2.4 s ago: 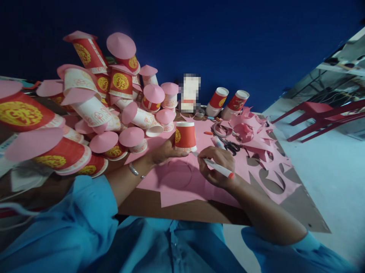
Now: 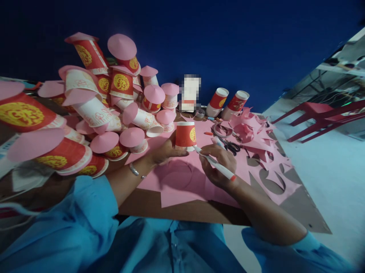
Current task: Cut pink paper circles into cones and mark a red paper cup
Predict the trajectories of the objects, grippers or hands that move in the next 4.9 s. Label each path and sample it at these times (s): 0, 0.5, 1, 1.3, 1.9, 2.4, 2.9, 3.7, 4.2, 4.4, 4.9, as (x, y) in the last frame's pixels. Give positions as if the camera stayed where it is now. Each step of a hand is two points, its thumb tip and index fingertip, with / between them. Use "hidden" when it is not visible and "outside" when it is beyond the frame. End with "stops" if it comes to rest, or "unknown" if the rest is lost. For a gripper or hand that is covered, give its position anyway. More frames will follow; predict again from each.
left hand: (191, 154)/(192, 126) (191, 155)/(193, 131) stops

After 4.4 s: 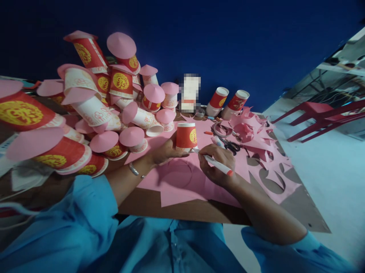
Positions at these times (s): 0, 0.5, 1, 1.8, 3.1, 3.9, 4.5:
right hand: (202, 153)/(200, 157) (202, 156)/(199, 160) (200, 155)/(197, 160) (200, 158)/(198, 161) (197, 159)/(195, 160) (199, 158)/(196, 160) (203, 150)/(202, 148)

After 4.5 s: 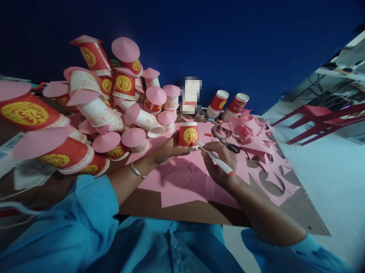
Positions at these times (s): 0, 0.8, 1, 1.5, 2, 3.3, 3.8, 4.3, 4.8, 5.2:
white marker with red end: (219, 162) (215, 170) (215, 171) (214, 170) (223, 168) (217, 169) stops
right hand: (203, 151)/(202, 149) (198, 158)/(197, 161) (198, 158)/(197, 161) (198, 159)/(196, 163) (203, 157)/(201, 156) (199, 158)/(198, 160) stops

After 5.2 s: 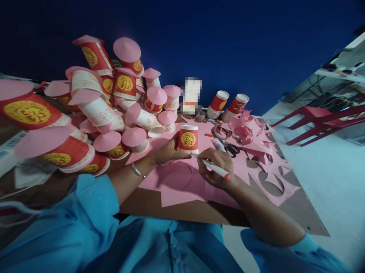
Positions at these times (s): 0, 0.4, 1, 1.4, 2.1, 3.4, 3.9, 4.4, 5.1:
red paper cup with gold emblem: (188, 140) (188, 140) (188, 140) (188, 140) (188, 140) (187, 136) (186, 137) (186, 136) (185, 132)
white marker with red end: (215, 168) (215, 168) (216, 167) (215, 167) (218, 169) (218, 171) (214, 173) (216, 169) (208, 144)
left hand: (193, 157)/(192, 131) (194, 157)/(193, 130) (194, 157)/(193, 130) (193, 157)/(193, 131) (193, 157)/(192, 130) (192, 154)/(189, 126) (193, 157)/(190, 127) (192, 153)/(191, 132) (189, 145)/(188, 129)
right hand: (200, 158)/(199, 162) (200, 157)/(197, 160) (200, 156)/(198, 159) (200, 156)/(198, 160) (202, 159)/(199, 162) (201, 158)/(200, 158) (198, 159)/(197, 161) (201, 156)/(200, 152) (197, 146)/(199, 136)

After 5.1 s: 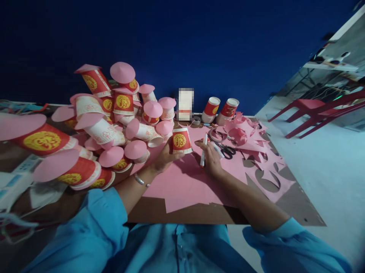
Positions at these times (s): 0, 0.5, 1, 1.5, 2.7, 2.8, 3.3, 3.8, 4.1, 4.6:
white marker with red end: (204, 150) (205, 149) (204, 147) (203, 148) (210, 150) (209, 144) (207, 150) (205, 153) stops
left hand: (186, 153)/(185, 137) (183, 150)/(182, 134) (182, 148)/(182, 134) (184, 154)/(181, 136) (180, 148)/(182, 137) stops
right hand: (195, 152)/(195, 144) (194, 155)/(195, 143) (192, 153)/(195, 142) (189, 155)/(193, 143) (195, 148)/(194, 146) (195, 143)/(194, 143) (193, 148)/(193, 147) (192, 149)/(191, 148) stops

